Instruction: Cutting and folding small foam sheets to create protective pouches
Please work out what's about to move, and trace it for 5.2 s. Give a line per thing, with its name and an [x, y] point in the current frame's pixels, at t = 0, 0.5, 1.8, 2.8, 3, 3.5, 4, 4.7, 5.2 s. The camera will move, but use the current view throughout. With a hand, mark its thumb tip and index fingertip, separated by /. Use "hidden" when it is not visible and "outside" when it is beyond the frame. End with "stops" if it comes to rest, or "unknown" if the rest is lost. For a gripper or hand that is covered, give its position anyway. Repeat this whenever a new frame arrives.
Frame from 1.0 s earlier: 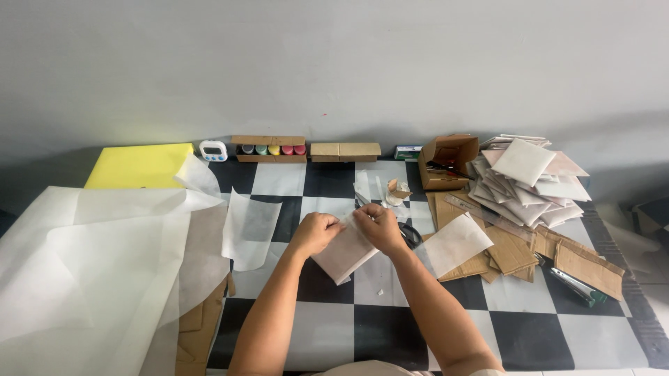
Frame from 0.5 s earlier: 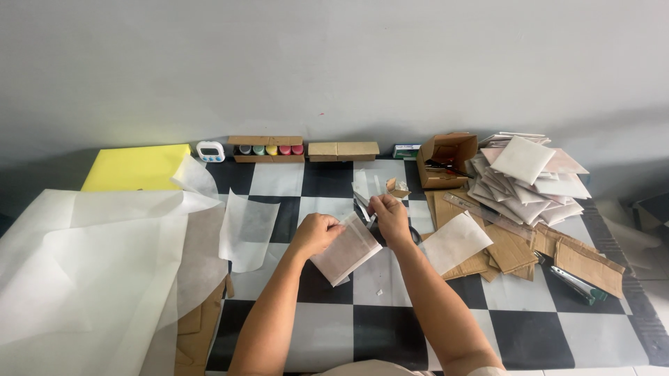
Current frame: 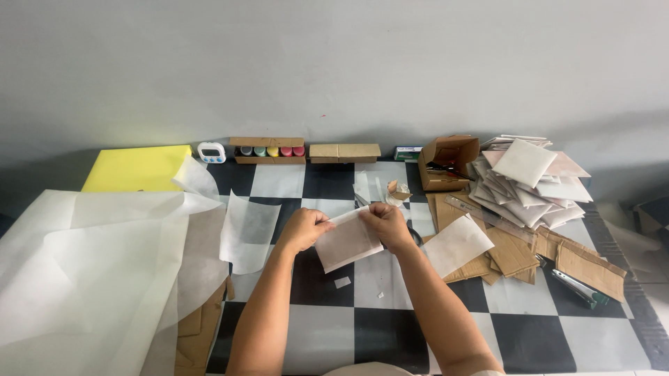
white foam pouch with cardboard insert: [348, 240] [349, 240] [351, 242] [346, 241] [346, 241] [346, 238] [343, 240] [329, 244] [327, 242]
left hand: [331, 226]/[331, 227] [330, 221]/[327, 218] [330, 224]/[329, 227] [326, 223]/[326, 225] [324, 225]/[324, 228] [323, 225]/[324, 230] [321, 228]/[323, 236] [304, 237]/[305, 243] [304, 230]/[310, 237]
right hand: [361, 213]/[362, 217] [357, 215]/[361, 216] [365, 215]/[361, 216] [361, 214]/[358, 214] [363, 214]/[359, 211] [362, 211]/[360, 210] [358, 211]/[361, 212] [339, 214]/[341, 212] [338, 212]/[341, 214]

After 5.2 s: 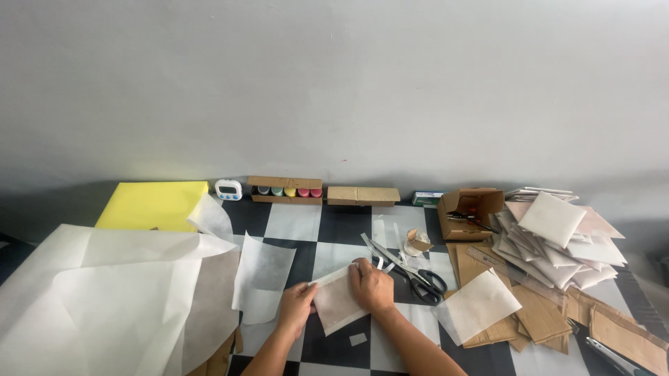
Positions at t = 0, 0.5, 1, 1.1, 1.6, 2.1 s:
white foam pouch with cardboard insert: [341, 299] [339, 296] [339, 297] [340, 297] [334, 301] [325, 306]
left hand: [317, 284]/[323, 292] [318, 279]/[321, 290] [317, 281]/[322, 287] [317, 281]/[323, 287] [307, 287]/[307, 288] [296, 295]/[295, 295]
right hand: [353, 266]/[356, 268] [354, 265]/[357, 265] [355, 266]/[357, 269] [357, 266]/[359, 269] [350, 266]/[350, 270] [337, 267]/[334, 270]

